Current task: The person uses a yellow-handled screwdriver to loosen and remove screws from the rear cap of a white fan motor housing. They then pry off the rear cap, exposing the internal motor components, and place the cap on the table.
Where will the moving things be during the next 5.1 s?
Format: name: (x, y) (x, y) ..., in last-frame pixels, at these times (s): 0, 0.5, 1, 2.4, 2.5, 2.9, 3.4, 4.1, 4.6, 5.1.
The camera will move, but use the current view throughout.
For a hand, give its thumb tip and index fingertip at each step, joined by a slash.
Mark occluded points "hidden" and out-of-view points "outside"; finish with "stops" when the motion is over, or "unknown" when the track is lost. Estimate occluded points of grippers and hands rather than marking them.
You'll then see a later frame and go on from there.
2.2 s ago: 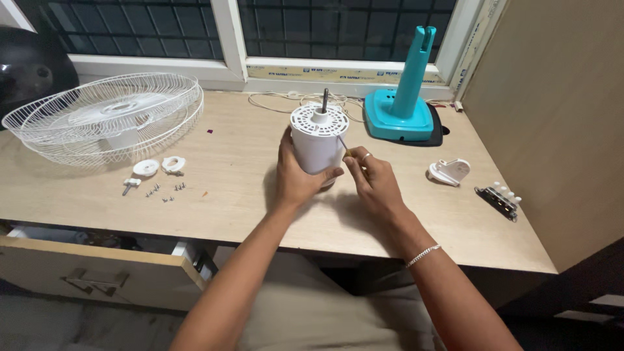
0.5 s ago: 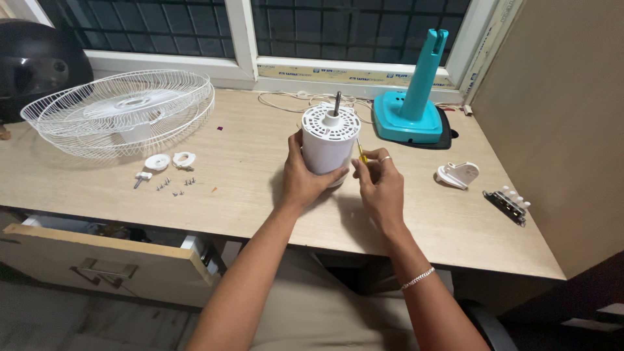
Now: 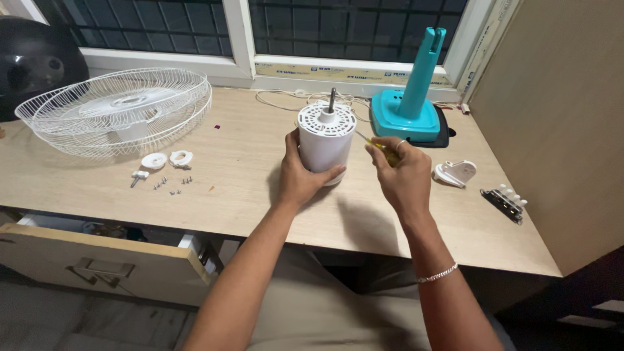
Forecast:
yellow-handled screwdriver: (379, 147) (357, 158) (357, 156) (370, 150) (371, 150) (378, 143) (387, 138) (374, 153) (372, 160) (366, 141)
right hand: (370, 149)/(376, 141) (353, 163)/(357, 160) (351, 161)/(357, 157) (378, 161)/(370, 149) (378, 160)/(371, 148) (375, 150)/(376, 139) (390, 147)/(388, 137) (356, 150)/(358, 136) (351, 156)/(354, 147) (362, 144)/(359, 135)

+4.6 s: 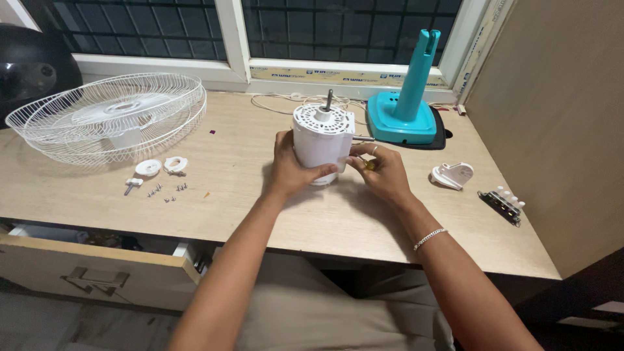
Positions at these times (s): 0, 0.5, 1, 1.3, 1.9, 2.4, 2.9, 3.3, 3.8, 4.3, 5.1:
white round vented motor cap: (322, 118) (314, 119) (314, 121) (313, 120) (314, 120) (312, 121) (334, 114) (334, 113) (337, 93) (407, 119) (455, 153)
yellow-handled screwdriver: (369, 164) (362, 145) (357, 150) (352, 151) (357, 157) (352, 150) (380, 149) (385, 150) hidden hidden hidden
right hand: (347, 160)/(350, 151) (358, 148)/(354, 139) (350, 152)/(356, 142) (346, 153)/(350, 145) (346, 145)/(350, 142) (344, 144)/(346, 140) (363, 132)/(370, 133) (364, 133)/(372, 113) (363, 110)/(368, 100) (426, 128)/(437, 121) (473, 158)/(489, 145)

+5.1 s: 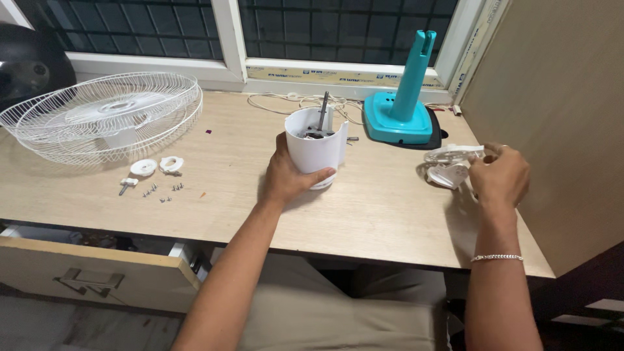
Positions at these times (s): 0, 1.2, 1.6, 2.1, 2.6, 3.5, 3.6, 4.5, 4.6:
white round vented motor cap: (453, 153) (459, 162) (468, 162) stops
yellow-handled screwdriver: hidden hidden hidden hidden (435, 186) (437, 201) stops
white plastic pivot bracket: (447, 176) (447, 176) (451, 173) (449, 181) (452, 183) (459, 186) stops
left hand: (333, 172)/(295, 132) (334, 172)/(296, 133) (334, 173)/(296, 133) (334, 172)/(296, 133) (334, 174)/(298, 132) (329, 174)/(295, 131) (325, 169)/(289, 129) (333, 186)/(300, 123) (332, 187)/(304, 124)
right hand: (471, 159)/(487, 146) (461, 171)/(474, 159) (452, 175)/(464, 168) (454, 185)/(462, 180) (425, 195)/(430, 180) (375, 128)/(371, 125) (362, 139)/(357, 139) (383, 131)/(347, 147) (383, 131)/(344, 145)

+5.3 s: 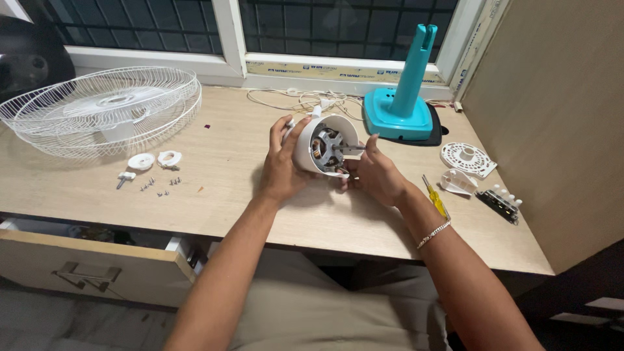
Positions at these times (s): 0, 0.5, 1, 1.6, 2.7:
left hand: (323, 180)/(310, 121) (314, 180)/(315, 125) (314, 180)/(316, 125) (323, 181)/(313, 121) (304, 171)/(311, 120)
right hand: (379, 133)/(332, 147) (359, 149)/(343, 133) (345, 169)/(344, 135) (356, 151)/(352, 125) (371, 140)/(355, 127)

